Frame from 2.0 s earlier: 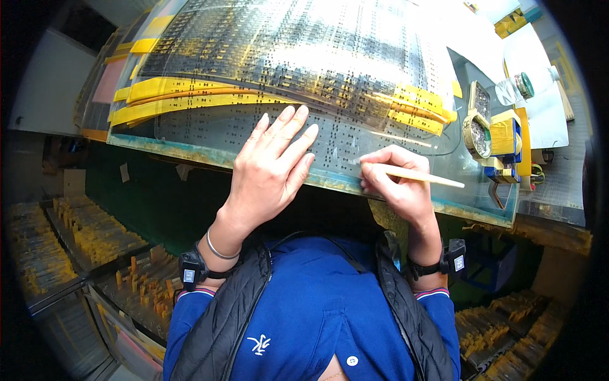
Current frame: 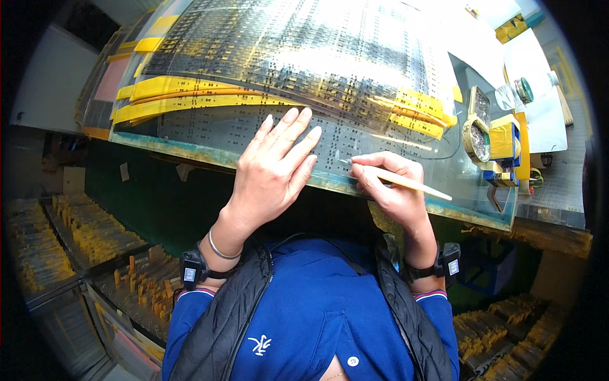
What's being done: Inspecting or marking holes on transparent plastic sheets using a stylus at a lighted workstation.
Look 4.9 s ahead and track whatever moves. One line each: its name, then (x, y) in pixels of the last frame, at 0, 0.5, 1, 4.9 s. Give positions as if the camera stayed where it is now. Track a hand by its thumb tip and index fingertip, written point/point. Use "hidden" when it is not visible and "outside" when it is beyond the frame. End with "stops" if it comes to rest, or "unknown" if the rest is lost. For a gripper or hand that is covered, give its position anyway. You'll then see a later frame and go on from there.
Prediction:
cream-handled stylus: (397, 179) (389, 224) (399, 240) (396, 185)
right hand: (357, 170)/(355, 166) (353, 211)/(339, 198) (365, 249)/(351, 243) (353, 181)/(352, 179)

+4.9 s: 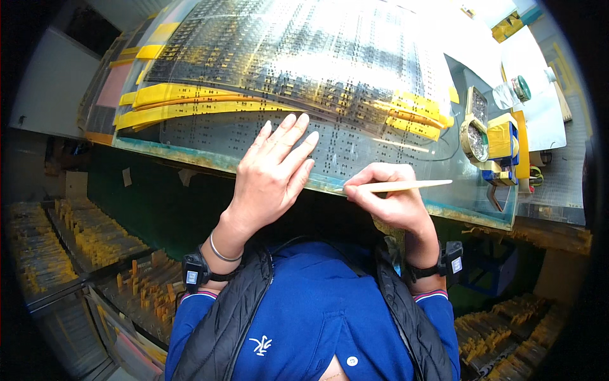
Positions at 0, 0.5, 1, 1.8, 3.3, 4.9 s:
cream-handled stylus: (394, 187) (396, 185) (397, 184) (413, 241) (383, 184) (390, 189)
right hand: (352, 184)/(351, 182) (357, 174)/(357, 173) (356, 178)/(356, 175) (377, 238)/(350, 234) (342, 177)/(342, 172) (347, 199)/(347, 199)

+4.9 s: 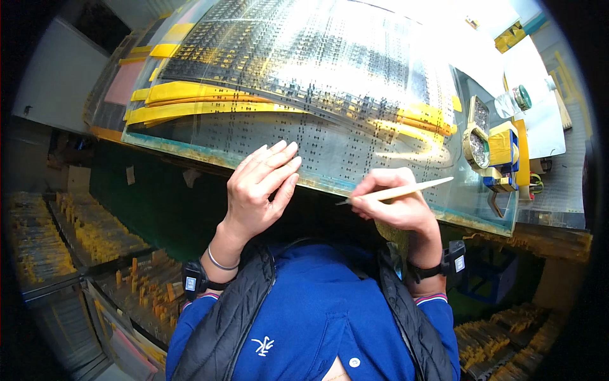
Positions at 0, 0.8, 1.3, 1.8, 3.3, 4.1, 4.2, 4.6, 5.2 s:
cream-handled stylus: (396, 191) (471, 231) (454, 226) (454, 231) (408, 198) (403, 195) (404, 195) (446, 188) (432, 202)
transparent plastic sheet with black marks: (316, 101) (336, 120) (335, 119) (325, 125) (317, 126) stops
right hand: (355, 200)/(354, 201) (466, 197)/(465, 190) (441, 192)/(444, 188) (436, 199)/(439, 191) (369, 183)/(369, 179) (365, 184)/(366, 180) (365, 185)/(366, 181) (407, 158)/(399, 145) (405, 184)/(395, 180)

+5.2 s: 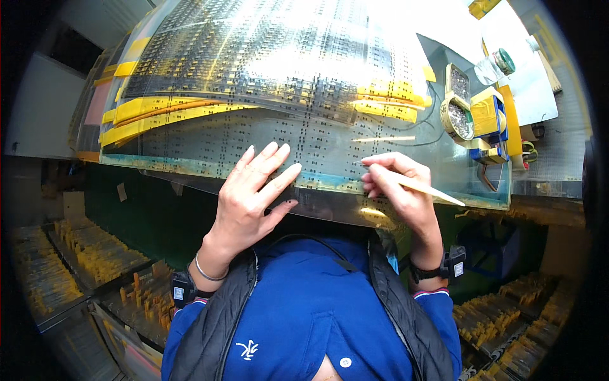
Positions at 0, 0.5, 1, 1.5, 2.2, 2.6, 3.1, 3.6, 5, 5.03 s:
cream-handled stylus: (409, 183) (405, 184) (403, 183) (361, 205) (455, 198) (441, 195) (439, 192) (438, 157) (445, 186) (443, 187)
transparent plastic sheet with black marks: (276, 119) (276, 119) (276, 119) (269, 103) (283, 105) (280, 120) (277, 128) (271, 122) (294, 112) (291, 110)
left hand: (288, 204)/(298, 168) (286, 202)/(297, 169) (286, 201)/(297, 169) (298, 205)/(262, 118) (288, 191)/(298, 179) (276, 226)/(278, 224) (283, 230)/(291, 227) (282, 235)/(286, 233) (244, 214)/(255, 233) (247, 216)/(257, 234)
right hand: (376, 167)/(365, 165) (361, 174)/(361, 174) (362, 175)/(361, 174) (339, 201)/(332, 179) (444, 159)/(440, 151) (418, 159)/(426, 142) (415, 158)/(425, 139) (410, 121)/(419, 105) (428, 156)/(441, 147) (428, 157)/(441, 148)

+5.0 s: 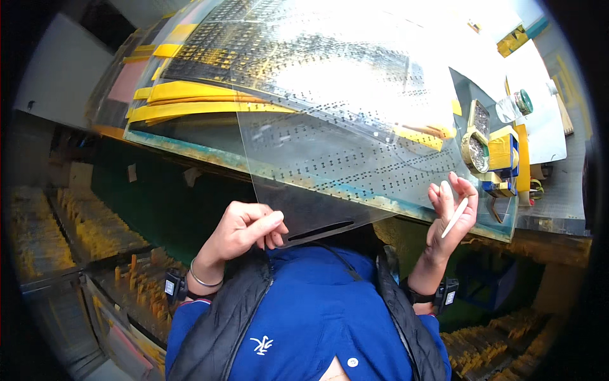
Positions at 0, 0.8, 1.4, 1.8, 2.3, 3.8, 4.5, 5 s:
cream-handled stylus: (457, 213) (439, 241) (403, 248) (425, 208) (412, 205) (414, 201) (413, 199) (410, 198)
transparent plastic sheet with black marks: (333, 122) (328, 107) (311, 105) stops
left hand: (276, 215)/(281, 234) (199, 159)/(210, 173) (271, 194)/(260, 162) (332, 219)/(340, 182) (333, 214)/(339, 182) stops
right hand: (447, 185)/(459, 178) (427, 203)/(428, 196) (386, 218)/(387, 211) (393, 186)/(381, 182) (376, 190)/(379, 188) (374, 191)/(375, 188) stops

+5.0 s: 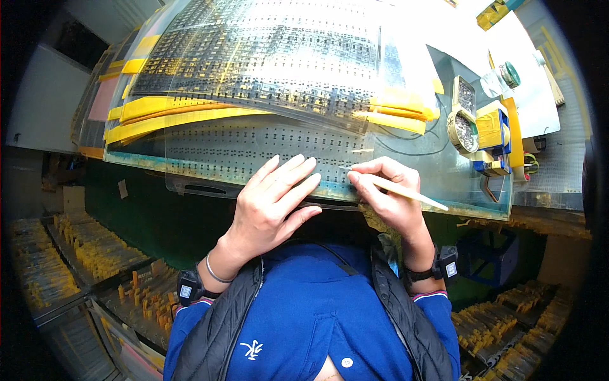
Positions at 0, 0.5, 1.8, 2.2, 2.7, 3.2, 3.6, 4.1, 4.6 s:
cream-handled stylus: (394, 188) (393, 188) (424, 199) (393, 183) (403, 204) (379, 198) (387, 234) (381, 189) (380, 190)
transparent plastic sheet with black marks: (274, 101) (274, 101) (276, 99) (289, 103) (290, 107) (308, 116) (315, 117) stops
left hand: (315, 209)/(316, 177) (314, 209)/(316, 178) (255, 205)/(248, 175) (275, 207)/(277, 186) (293, 221)/(300, 213) (244, 191)/(242, 163) (250, 188)/(249, 161) (254, 187)/(252, 162) unknown
right hand: (353, 179)/(355, 176) (352, 179)/(354, 175) (405, 178)/(383, 164) (351, 169)/(351, 165) (365, 174)/(356, 158) (353, 175)/(347, 154) (351, 231)/(321, 216) (338, 178)/(337, 173) (337, 184)/(336, 179)

